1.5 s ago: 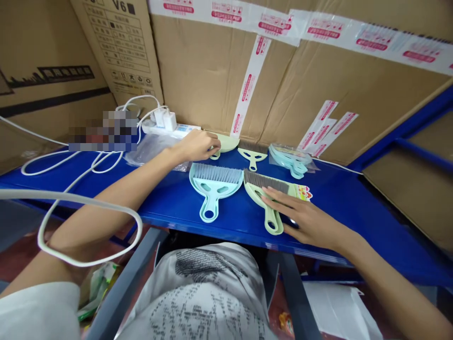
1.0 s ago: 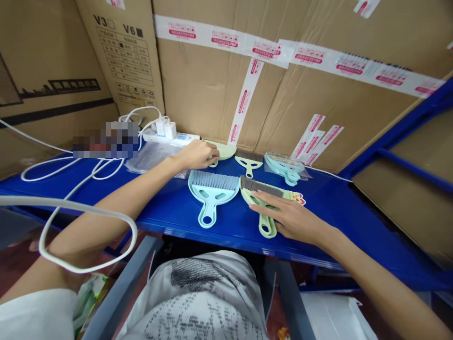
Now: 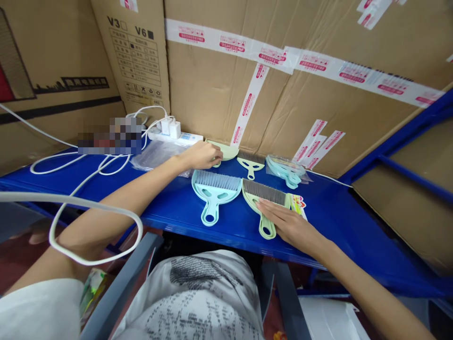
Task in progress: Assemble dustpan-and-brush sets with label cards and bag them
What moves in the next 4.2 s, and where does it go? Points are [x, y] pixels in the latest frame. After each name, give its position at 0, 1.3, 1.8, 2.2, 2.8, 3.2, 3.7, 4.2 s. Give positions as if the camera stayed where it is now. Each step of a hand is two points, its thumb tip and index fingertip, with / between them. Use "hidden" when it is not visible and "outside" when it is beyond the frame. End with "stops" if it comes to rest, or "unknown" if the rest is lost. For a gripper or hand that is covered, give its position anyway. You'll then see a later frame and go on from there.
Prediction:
yellow-green label card: hidden [297, 206] [282, 148] [235, 178] [234, 167] [217, 183] [220, 184] [220, 182]
yellow-green label card: hidden hidden [282, 147] [245, 172] [271, 157] [269, 187] [263, 191] [264, 188]
left hand: [218, 158]/[216, 162] [219, 158]/[219, 159] [230, 139]/[230, 149] [243, 173]/[243, 164] [231, 167]/[238, 146] [225, 182]/[232, 179] [217, 187]/[228, 180] [219, 185]/[226, 177]
right hand: [276, 218]/[255, 204] [306, 193]/[304, 195] [291, 147]/[295, 150] [251, 179]/[266, 181] [269, 176]/[281, 166] [277, 196]/[268, 183] [266, 196]/[259, 181] [267, 195]/[256, 178]

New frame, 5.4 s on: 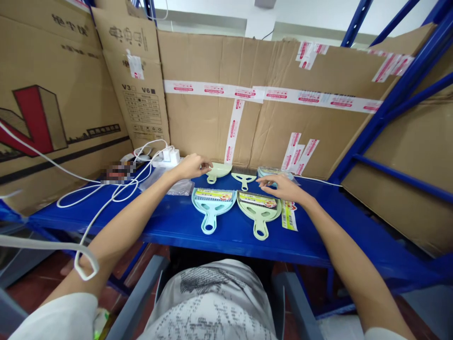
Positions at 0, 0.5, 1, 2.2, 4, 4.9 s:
left hand: [209, 169]/[212, 170] [211, 200]/[219, 191] [211, 198]/[219, 191] [198, 212]/[223, 186] [206, 168]/[208, 169] [208, 172]/[209, 174]
right hand: [261, 188]/[255, 184] [257, 204]/[248, 191] [258, 204]/[249, 192] [258, 194]/[251, 188] unknown

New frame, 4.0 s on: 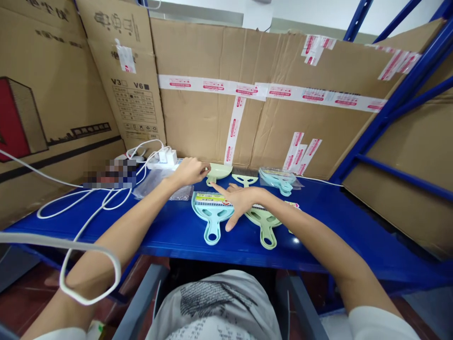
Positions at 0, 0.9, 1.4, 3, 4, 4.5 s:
light blue dustpan-and-brush set: [214, 211] [214, 211] [214, 208] [233, 179] [239, 202] [249, 184]
yellow-green label card: [212, 198] [212, 198] [212, 198] [234, 171] [248, 194] [259, 181]
left hand: [205, 170]/[207, 171] [208, 175]/[209, 177] [208, 172]/[208, 174] [229, 172]/[228, 174] [240, 196]/[242, 190] [185, 174]/[177, 168]

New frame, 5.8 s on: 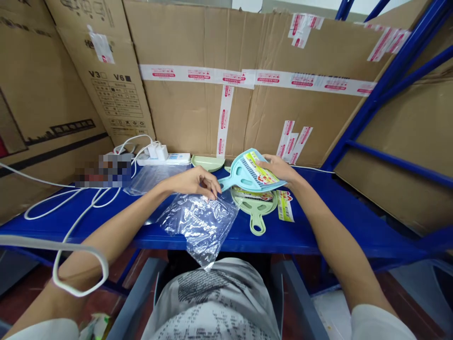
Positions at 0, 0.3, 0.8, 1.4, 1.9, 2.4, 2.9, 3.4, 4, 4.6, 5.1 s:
light blue dustpan-and-brush set: [249, 174] [246, 183] [224, 213] [224, 202] [246, 161] [243, 166] [241, 167] [238, 166] [240, 166] [241, 164] [235, 163]
yellow-green label card: [260, 169] [253, 176] [235, 201] [232, 193] [261, 162] [257, 166] [253, 169] [251, 169] [251, 172] [253, 168] [248, 166]
clear plastic bag: [200, 224] [206, 230] [210, 231] [212, 218] [234, 168] [232, 165] stops
left hand: [216, 198]/[220, 194] [225, 206]/[227, 200] [230, 207]/[230, 199] [228, 196]/[225, 191] [204, 150]/[203, 154] [211, 160]/[213, 154] [210, 160]/[212, 156] [213, 162]/[213, 153] [215, 163]/[215, 152] [210, 162]/[213, 152] [207, 159]/[208, 150]
right hand: [252, 163]/[253, 162] [243, 172]/[245, 170] [222, 194]/[227, 191] [225, 182]/[225, 180] [258, 152]/[262, 153] [255, 155]/[257, 156] [252, 162]/[255, 160] [251, 165]/[253, 160] [251, 164]/[256, 152] [254, 159]/[249, 154] [243, 181]/[242, 151]

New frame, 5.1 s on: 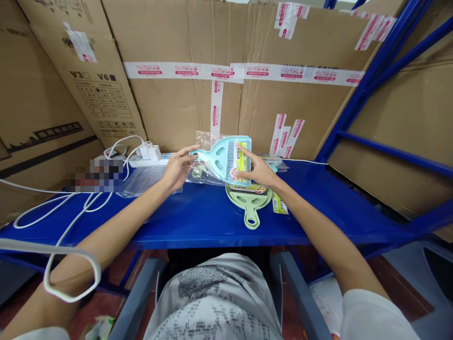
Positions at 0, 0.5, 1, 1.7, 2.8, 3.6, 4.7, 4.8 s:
light blue dustpan-and-brush set: [226, 159] [229, 164] [223, 162] [219, 155] [263, 143] [264, 159] stops
yellow-green label card: [240, 161] [239, 164] [236, 163] [232, 157] [277, 142] hidden hidden hidden
clear plastic bag: [219, 161] [221, 167] [223, 164] [227, 156] [268, 141] [264, 157] stops
left hand: [198, 157]/[199, 147] [198, 163]/[200, 157] [193, 159]/[193, 155] [188, 154]/[188, 149] [202, 157]/[206, 151] [208, 167]/[209, 166] [205, 166]/[205, 165] [205, 166]/[205, 165]
right hand: [235, 176]/[234, 146] [249, 149]/[252, 141] [245, 156]/[249, 138] [249, 154]/[264, 129] [277, 134]/[275, 131] [266, 147]/[268, 147] [263, 212]/[242, 172] [264, 213]/[241, 172]

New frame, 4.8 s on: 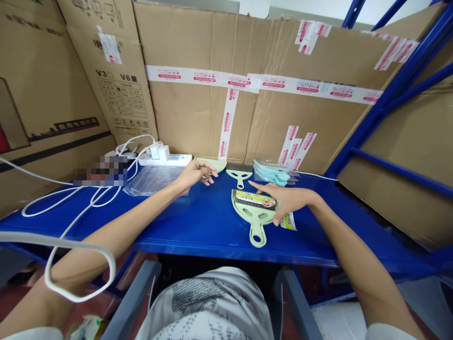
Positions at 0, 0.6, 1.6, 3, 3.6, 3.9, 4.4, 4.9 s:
light green dustpan-and-brush set: [255, 211] [254, 214] [233, 207] [260, 168] stops
yellow-green label card: [256, 199] [255, 203] [240, 198] [271, 166] stops
clear plastic bag: [153, 180] [153, 180] [153, 180] [153, 180] [164, 182] stops
left hand: [214, 173]/[214, 172] [215, 176]/[217, 176] [228, 197]/[223, 193] [190, 171]/[188, 168] [168, 178]/[165, 170] unknown
right hand: [271, 228]/[249, 182] [277, 178]/[279, 173] [244, 227]/[245, 184] [267, 172]/[269, 158] stops

